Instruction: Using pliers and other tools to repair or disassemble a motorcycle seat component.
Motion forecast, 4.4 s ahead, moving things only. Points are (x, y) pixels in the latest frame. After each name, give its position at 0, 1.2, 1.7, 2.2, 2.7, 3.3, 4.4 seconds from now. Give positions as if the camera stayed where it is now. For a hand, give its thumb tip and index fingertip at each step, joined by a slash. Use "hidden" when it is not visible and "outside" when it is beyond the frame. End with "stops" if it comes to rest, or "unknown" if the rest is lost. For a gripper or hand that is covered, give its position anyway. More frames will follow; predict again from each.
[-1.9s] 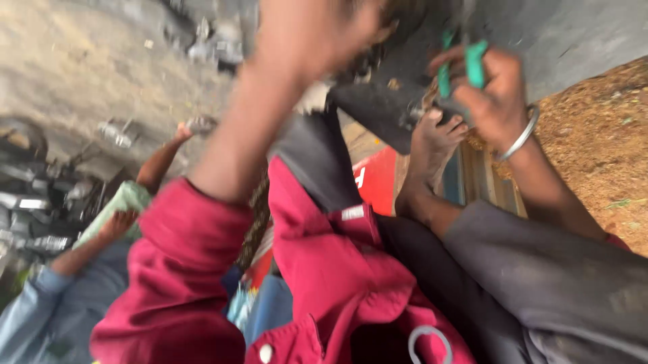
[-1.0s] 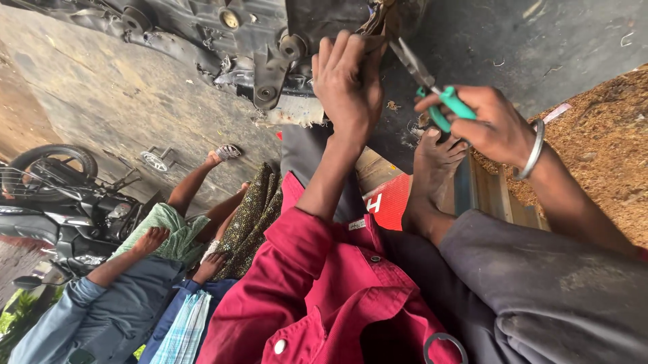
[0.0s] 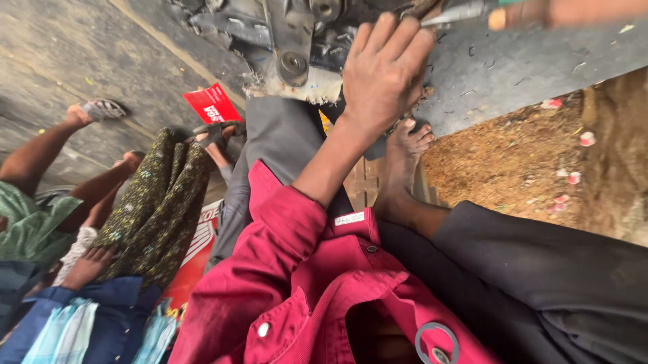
green-handled needle-nose pliers: (486, 8) (473, 104) (574, 159) (472, 123) (470, 121) (463, 125) (450, 96)
black motorcycle seat: (294, 30) (309, 48) (316, 51) (323, 62) (325, 64) (305, 29) outside
left hand: (420, 55)/(426, 37) (424, 67)/(466, 12) (428, 71)/(443, 37) (433, 96)/(443, 72) (437, 98)/(452, 74) (442, 116)/(461, 100) (422, 20)/(419, 12)
right hand: (555, 49)/(557, 30) (467, 122)/(486, 133) (574, 179)/(583, 155) (487, 172)/(452, 153) (478, 166)/(453, 149) (444, 157)/(440, 142) (461, 100)/(440, 108)

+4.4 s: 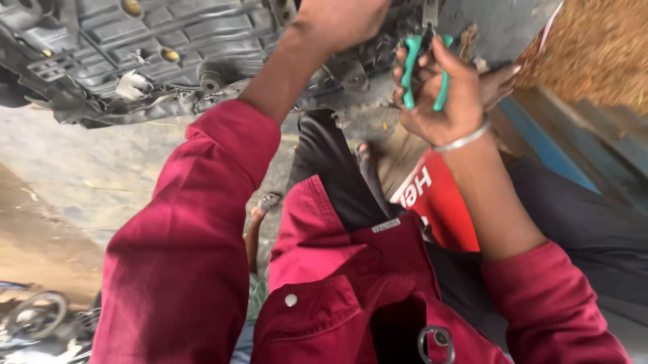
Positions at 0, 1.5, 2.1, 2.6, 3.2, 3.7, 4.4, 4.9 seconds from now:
green-handled needle-nose pliers: (427, 45) (600, 68) (439, 27) (422, 26) (434, 43) (421, 48) (457, 56) (441, 42)
black motorcycle seat: (187, 45) outside outside outside outside outside outside outside
left hand: (378, 7)/(374, 4) (374, 27)/outside (381, 13)/outside (383, 13)/outside (385, 7)/outside (380, 12)/outside (382, 13)/outside unknown
right hand: (439, 40)/(427, 61) (594, 112)/(594, 96) (438, 45)/(415, 35) (413, 44)/(412, 36) (433, 61)/(430, 62) (417, 63)/(412, 69) (445, 76)/(459, 51) (451, 82)/(414, 65)

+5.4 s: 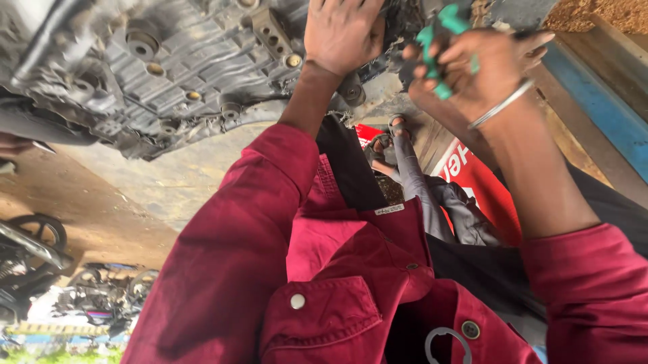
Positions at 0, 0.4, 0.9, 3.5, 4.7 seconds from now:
green-handled needle-nose pliers: (440, 35) (428, 44) (427, 42) hidden outside
black motorcycle seat: (198, 49) (191, 49) (196, 48) hidden outside
right hand: (450, 51)/(439, 51) (433, 67)/(427, 62) (423, 65)/(418, 61) (557, 72)/(572, 39) outside

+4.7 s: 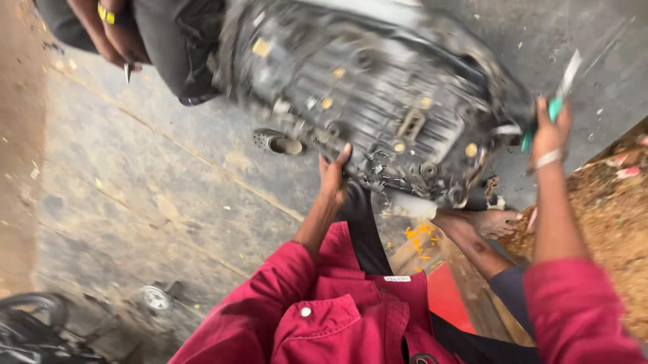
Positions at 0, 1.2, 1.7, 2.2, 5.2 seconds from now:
green-handled needle-nose pliers: (555, 101) (612, 115) (412, 149) (393, 141) (363, 157)
black motorcycle seat: (370, 96) (425, 96) (439, 82) (438, 81) hidden
left hand: (348, 147)/(335, 136) (352, 102)/(320, 71) (333, 87)/(355, 61) (333, 85)/(340, 78) unknown
right hand: (540, 100)/(547, 93) (584, 113)/(587, 114) (409, 164)/(407, 163) (389, 155)/(389, 156) (353, 158)/(355, 169)

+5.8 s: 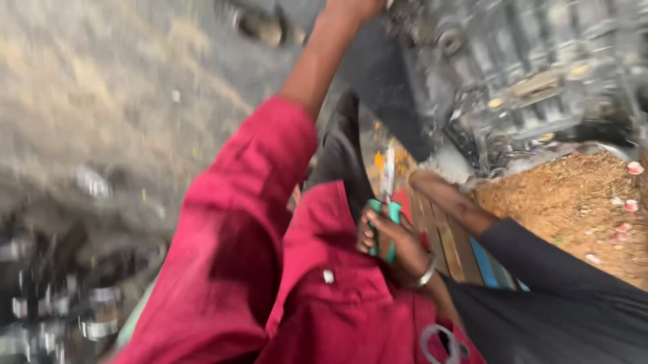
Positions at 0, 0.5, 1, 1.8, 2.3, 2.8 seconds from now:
green-handled needle-nose pliers: (387, 204) (414, 116) (399, 103) (394, 83) (375, 147) (430, 159)
right hand: (375, 218)/(370, 220) (402, 146)/(399, 117) (400, 127)/(382, 112) (378, 97)/(390, 115) (366, 166)/(368, 166) (414, 180)/(411, 170)

